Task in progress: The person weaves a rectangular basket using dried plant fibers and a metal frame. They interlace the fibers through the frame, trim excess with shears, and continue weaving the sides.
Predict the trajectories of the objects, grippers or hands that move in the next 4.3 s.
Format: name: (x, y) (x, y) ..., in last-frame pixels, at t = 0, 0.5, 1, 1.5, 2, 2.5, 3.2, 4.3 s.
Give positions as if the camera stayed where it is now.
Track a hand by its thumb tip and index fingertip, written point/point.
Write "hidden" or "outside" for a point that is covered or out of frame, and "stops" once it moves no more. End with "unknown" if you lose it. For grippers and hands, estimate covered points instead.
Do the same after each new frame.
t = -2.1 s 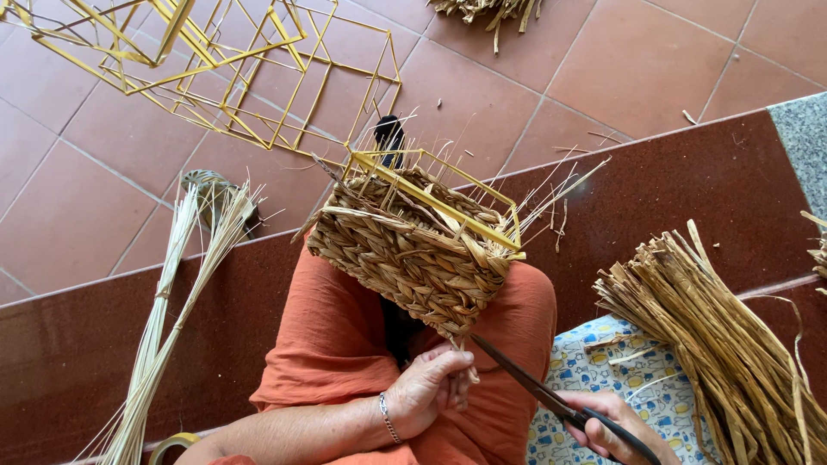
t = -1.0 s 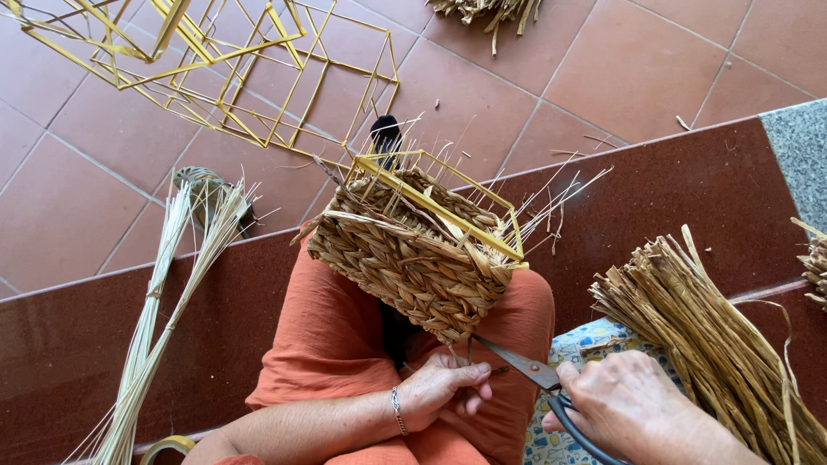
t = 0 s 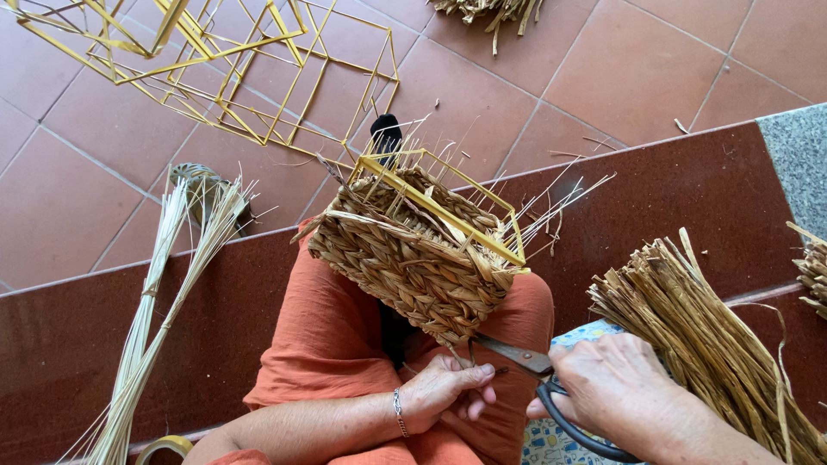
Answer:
black-handled shears: (543, 367) (554, 374) (530, 368) (561, 387) (520, 394) (503, 385) (534, 383) (519, 360)
left hand: (490, 367)/(488, 400) (478, 367)/(472, 397) (486, 373)/(482, 405) (448, 373)/(450, 416) (435, 388)/(418, 397) (428, 387)/(411, 397) (415, 337)/(413, 321) (425, 267)/(419, 253)
right hand: (535, 409)/(578, 383) (549, 412)/(598, 399) (523, 410)/(562, 382) (594, 402)/(575, 412) (564, 388)/(511, 404) (547, 375)/(488, 394) (587, 406)/(531, 390) (567, 375)/(510, 362)

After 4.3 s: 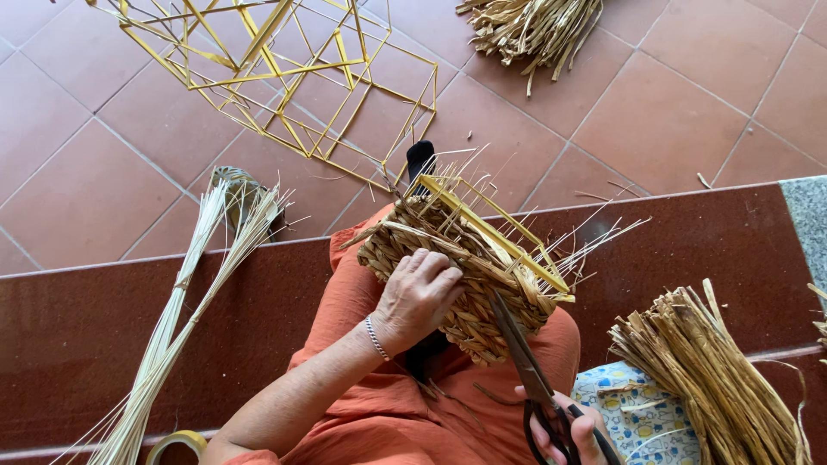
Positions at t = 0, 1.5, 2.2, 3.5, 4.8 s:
woven basket on yellow metal frame: (463, 269) (478, 272) (475, 276) stops
black-handled shears: (539, 391) (540, 382) (538, 366) (524, 357) (505, 335)
left hand: (459, 289)/(456, 274) (428, 234)/(435, 228) (463, 294)/(445, 288) (449, 319)/(430, 327) (440, 305)/(436, 305)
right hand: (590, 411)/(528, 393) (565, 412)/(540, 370) (585, 396)/(541, 374) (559, 365)/(519, 369) (530, 336)/(505, 352)

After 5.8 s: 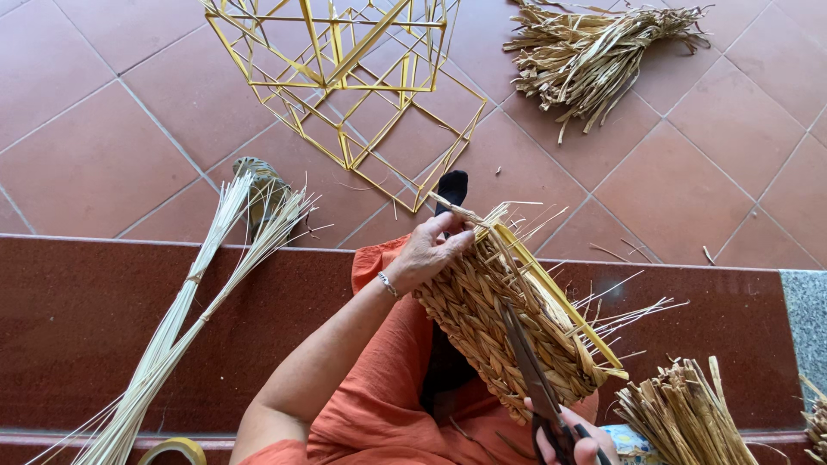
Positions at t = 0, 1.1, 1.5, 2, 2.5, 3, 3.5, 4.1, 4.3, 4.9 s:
woven basket on yellow metal frame: (512, 318) (512, 319) (517, 322) (506, 324) (497, 331) (490, 330) (467, 329) (472, 327) (470, 329) (486, 330)
black-handled shears: (543, 400) (473, 355) (473, 334) (510, 429) outside outside outside outside outside hidden
long dried fiber strand: hidden hidden hidden hidden hidden hidden (526, 337) (516, 320) (507, 320) (547, 338)
left hand: (468, 236)/(471, 218) (427, 224)/(431, 214) (431, 227)/(434, 220) (404, 226)/(402, 197) (440, 323)/(430, 283) (500, 275)/(510, 253) (521, 328)/(514, 334) (511, 293)/(495, 305) (521, 304)/(486, 312) (507, 343)/(524, 338)
right hand: (586, 427)/(537, 403) (519, 384)/(462, 362) (509, 347)/(454, 340) (516, 451)/(513, 419) outside outside (544, 387)/(570, 360) (539, 354)/(552, 343) (520, 343)/(538, 336) (564, 364)/(574, 340)

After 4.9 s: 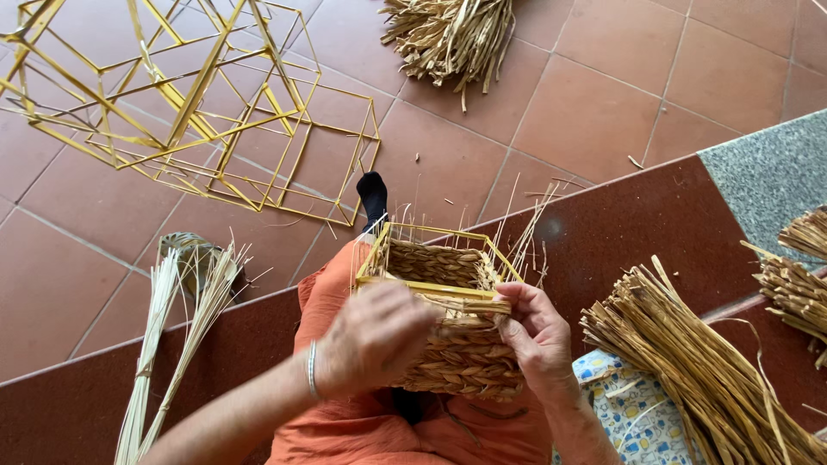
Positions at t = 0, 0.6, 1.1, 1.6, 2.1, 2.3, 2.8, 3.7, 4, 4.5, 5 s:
long dried fiber strand: (465, 305) (488, 300) (525, 323) (565, 381) (539, 390) (538, 391) (529, 391) (508, 389) (508, 389) (509, 394) (422, 386)
left hand: (423, 325)/(434, 314) (454, 337)/(464, 312) (442, 330)/(446, 318) (439, 302)/(448, 286) (446, 295)/(447, 293) (450, 305)/(447, 309) (474, 315)/(490, 305) (503, 302)/(503, 283) (495, 300)/(507, 274) (483, 355)/(498, 334) (474, 320)/(481, 307)
right hand: (502, 320)/(502, 295) (513, 320)/(497, 327) (596, 321)/(580, 324) (635, 400)/(586, 393) (583, 388)/(550, 388) (577, 390)/(551, 390) (586, 407)/(564, 397) (505, 319)/(504, 300) (501, 320)/(499, 310) (503, 319)/(495, 312) (518, 326)/(526, 320)

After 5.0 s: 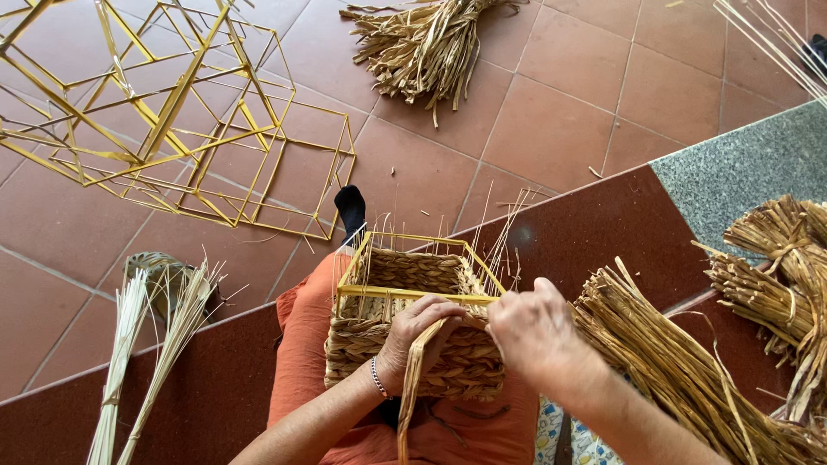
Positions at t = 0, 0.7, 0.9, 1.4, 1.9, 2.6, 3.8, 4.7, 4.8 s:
long dried fiber strand: (410, 387) (431, 381) (434, 374) (431, 388) (437, 401) (541, 358) (528, 382) (546, 361) (540, 359)
left hand: (456, 323)/(462, 310) (450, 335)/(465, 315) (446, 336)/(463, 314) (428, 353)/(452, 325) (436, 358)/(457, 332) (466, 325)/(471, 314) (470, 317)/(464, 314) (479, 312)/(473, 306) (477, 311)/(474, 306)
right hand: (498, 326)/(505, 321) (510, 391)/(514, 395) (559, 347)/(557, 349) (597, 333)/(594, 328) (478, 329)/(490, 330) (538, 327)/(509, 315) (500, 330)/(512, 336) (555, 376)/(550, 371) (554, 381)/(549, 367)

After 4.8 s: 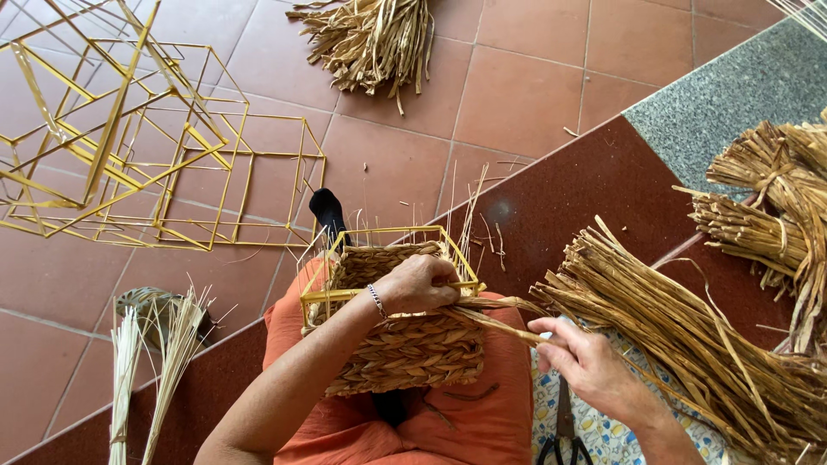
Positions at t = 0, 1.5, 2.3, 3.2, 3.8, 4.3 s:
long dried fiber strand: (519, 333) (475, 172) (419, 364) (500, 286) (524, 302) (531, 314)
left hand: (456, 295)/(453, 290) (458, 298)/(458, 292) (461, 306)/(451, 289) (439, 302)/(464, 289) (446, 285)/(460, 270) (453, 308)/(463, 300)
right hand: (542, 352)/(537, 338) (470, 330)/(483, 316) (471, 301)/(458, 293) (518, 283)/(511, 283) (598, 293)/(588, 286) (561, 292)/(560, 284)

